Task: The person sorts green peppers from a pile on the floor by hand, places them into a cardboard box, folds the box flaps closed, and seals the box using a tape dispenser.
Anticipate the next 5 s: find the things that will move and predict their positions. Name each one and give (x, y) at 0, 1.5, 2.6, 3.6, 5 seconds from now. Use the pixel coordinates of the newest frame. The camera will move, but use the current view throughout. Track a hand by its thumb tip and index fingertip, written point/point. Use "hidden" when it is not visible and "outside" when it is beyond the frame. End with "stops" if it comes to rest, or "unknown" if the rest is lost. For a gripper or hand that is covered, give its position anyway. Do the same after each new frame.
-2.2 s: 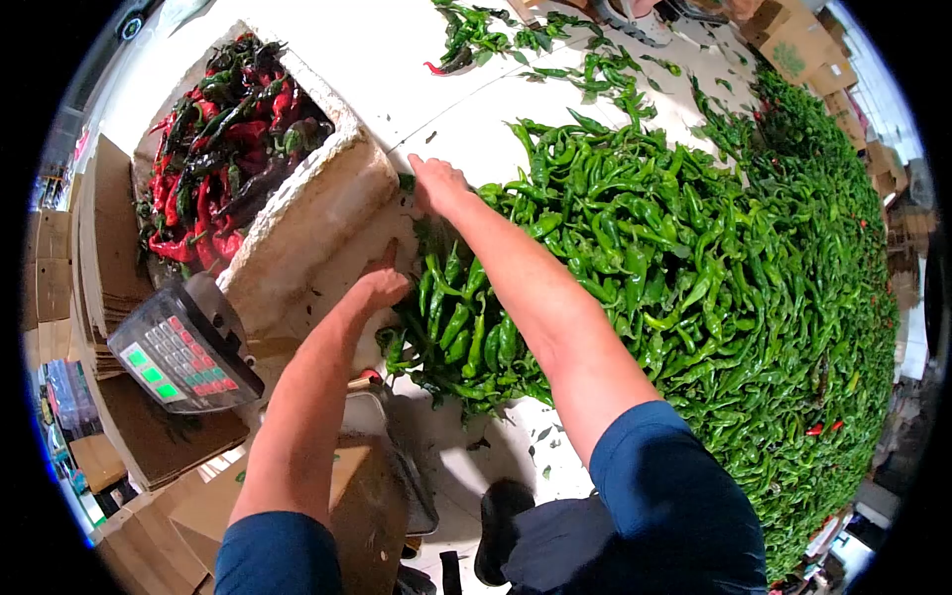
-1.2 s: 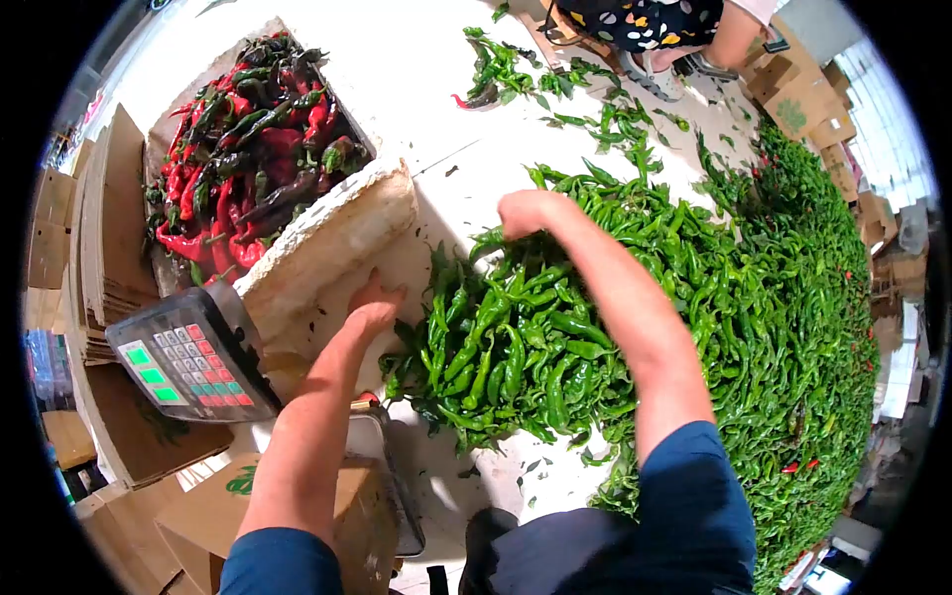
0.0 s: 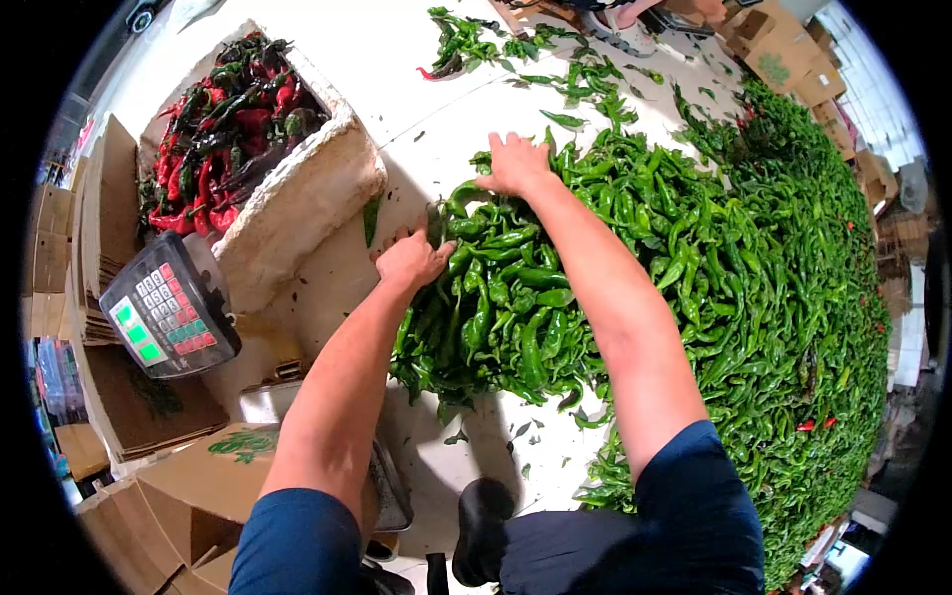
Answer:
left hand: (452, 243)/(413, 236) (520, 371)/(501, 342) (441, 459)/(399, 448) (421, 403)/(381, 391) (475, 477)/(442, 435)
right hand: (478, 187)/(494, 138) (531, 365)/(542, 350) (357, 364)/(340, 336) (408, 329)/(402, 299) (487, 458)/(464, 409)

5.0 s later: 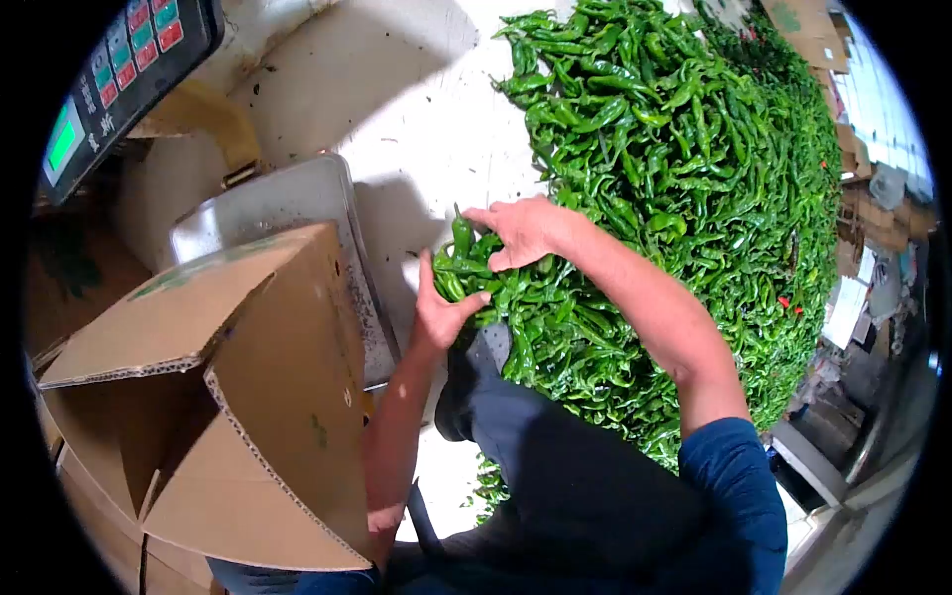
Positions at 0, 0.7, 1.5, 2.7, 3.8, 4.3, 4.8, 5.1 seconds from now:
small green leaf: hidden hidden hidden hidden (366, 104) (326, 74) stops
handful of green peppers: hidden hidden hidden hidden hidden (563, 37) (582, 42) (604, 140)
left hand: (486, 295)/(436, 248) (515, 208)/(464, 173) (549, 52)/(543, 36) (509, 155)/(507, 152) (475, 183)/(476, 178) (516, 83)/(485, 42) (572, 50)/(557, 25) (601, 153)/(579, 108)
right hand: (500, 270)/(467, 213) (647, 21)/outside (645, 127)/(642, 121) (617, 64)/(613, 66) (379, 109)/(376, 92) (577, 24)/outside (587, 59)/(588, 34) (621, 164)/(624, 109)

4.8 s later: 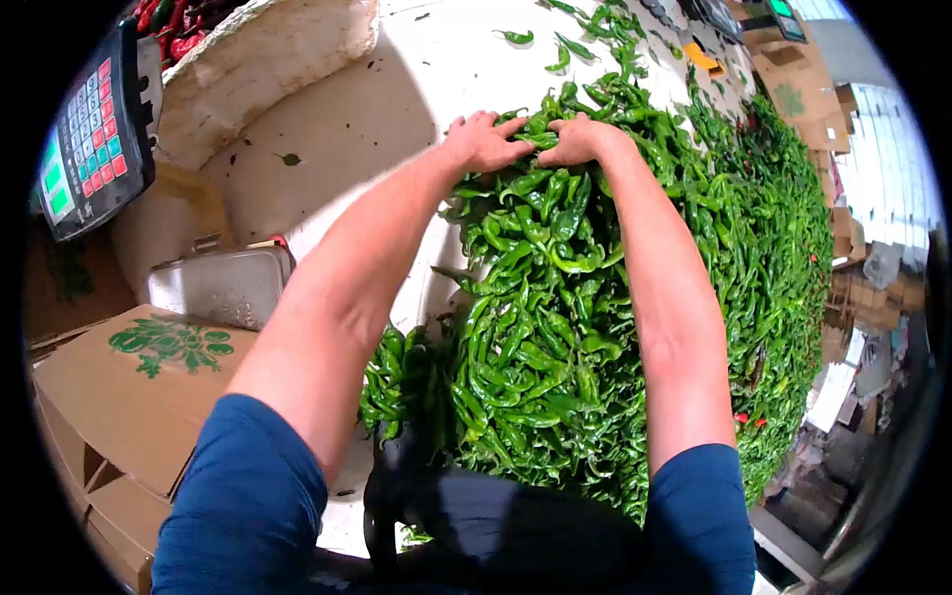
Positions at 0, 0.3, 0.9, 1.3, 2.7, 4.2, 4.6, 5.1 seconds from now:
handful of green peppers: (535, 146) (535, 260) (565, 306) hidden hidden hidden hidden hidden
handful of green peppers: hidden hidden (574, 160) (564, 163) (626, 480) hidden hidden hidden
left hand: (527, 154)/(520, 122) (531, 273)/(522, 219) (536, 222)/(510, 221) (546, 176)/(531, 120) (587, 526)/(623, 466) (585, 440)/(605, 395) (597, 384)/(593, 370) (410, 199)/(428, 139)
right hand: (539, 164)/(551, 133) (547, 289)/(566, 224) (629, 236)/(638, 213) (576, 156)/(600, 119) (623, 518)/(622, 470) (608, 452)/(599, 410) (610, 488)/(599, 458) (563, 162)/(580, 104)

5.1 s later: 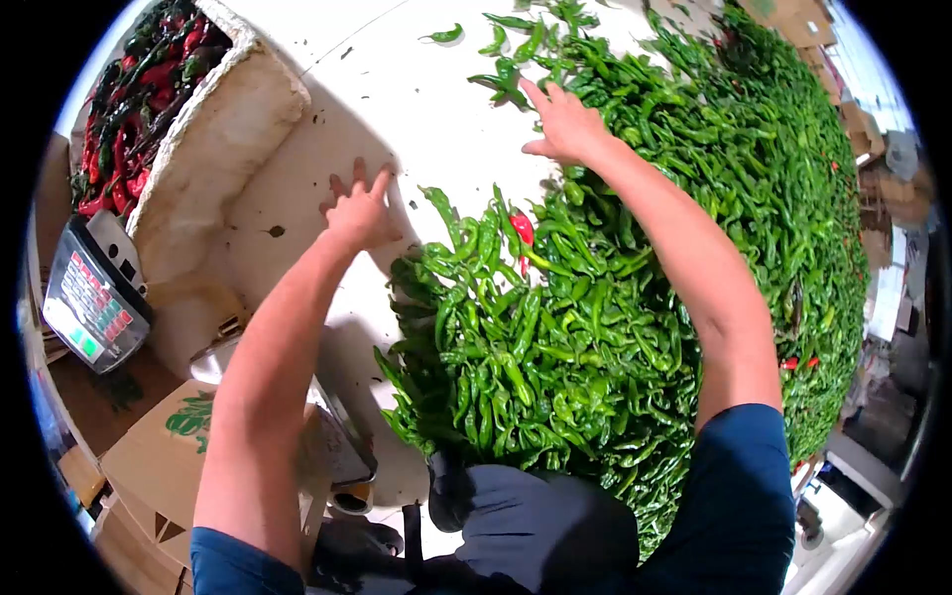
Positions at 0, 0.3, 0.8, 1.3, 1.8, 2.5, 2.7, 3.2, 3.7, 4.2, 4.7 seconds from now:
right hand: (528, 148)/(525, 82) (453, 81)/(434, 34) (477, 75)/(492, 37) (601, 294)/(577, 253) (560, 39)/(589, 9) (554, 292)/(538, 258) (619, 414)/(601, 375) (477, 154)/(480, 126) (626, 334)/(628, 313) (575, 69)/(604, 45) (594, 138)/(598, 124)

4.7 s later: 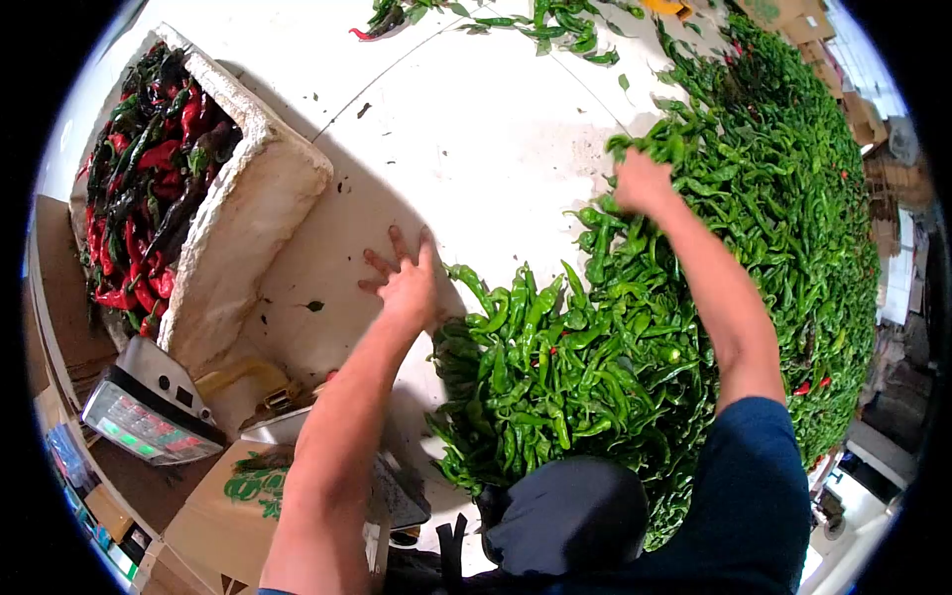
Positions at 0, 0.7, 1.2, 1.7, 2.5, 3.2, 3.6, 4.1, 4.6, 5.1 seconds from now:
red chili pepper: (553, 350) (553, 350) (553, 350) (553, 350) (553, 350) (553, 350) (499, 331) hidden hidden hidden
short curled green pepper: hidden hidden hidden hidden hidden (535, 311) (535, 311) (497, 221) (531, 339) hidden
right hand: (624, 196)/(626, 178) (603, 211)/(603, 187) (569, 139)/(567, 130) (595, 244)/(602, 222) (595, 381)/(583, 331) (616, 402)/(616, 384) (502, 346)/(506, 333) (520, 194)/(517, 174) (546, 331)/(523, 320) (513, 301)/(494, 272)

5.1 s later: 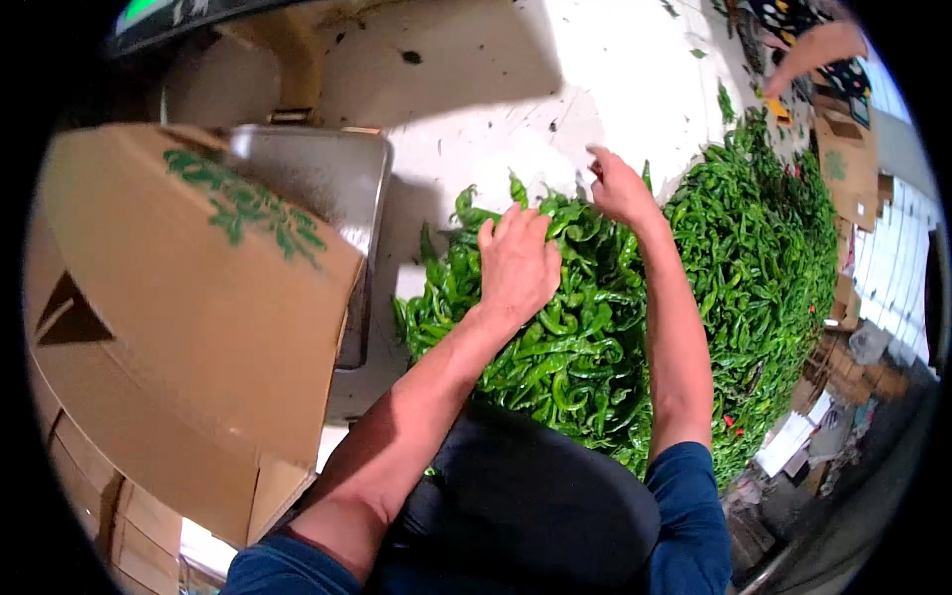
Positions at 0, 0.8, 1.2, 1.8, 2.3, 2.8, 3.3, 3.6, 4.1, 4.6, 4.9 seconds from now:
red chili pepper: hidden (585, 175) (479, 276) (556, 450) (472, 477) (406, 491) (358, 498) (334, 530) (318, 549) outside outside
left hand: (547, 246)/(543, 217) (418, 387)/(409, 368) (339, 489)/(338, 464) (271, 580)/(279, 562) (271, 588)/(258, 575) (254, 567)/(258, 540) (266, 546)/(281, 529) (265, 568)/(266, 554) (236, 498)/(231, 473) (230, 517)/(230, 494) (255, 589)/(261, 577)
right hand: (594, 179)/(589, 149) (535, 166)/(539, 165) (475, 294)/(469, 238) (533, 476)/(535, 458) (423, 539)/(426, 526) (447, 531)/(443, 523) (355, 505)/(354, 501) (329, 538)/(333, 534) (322, 558)/(325, 552) outside outside

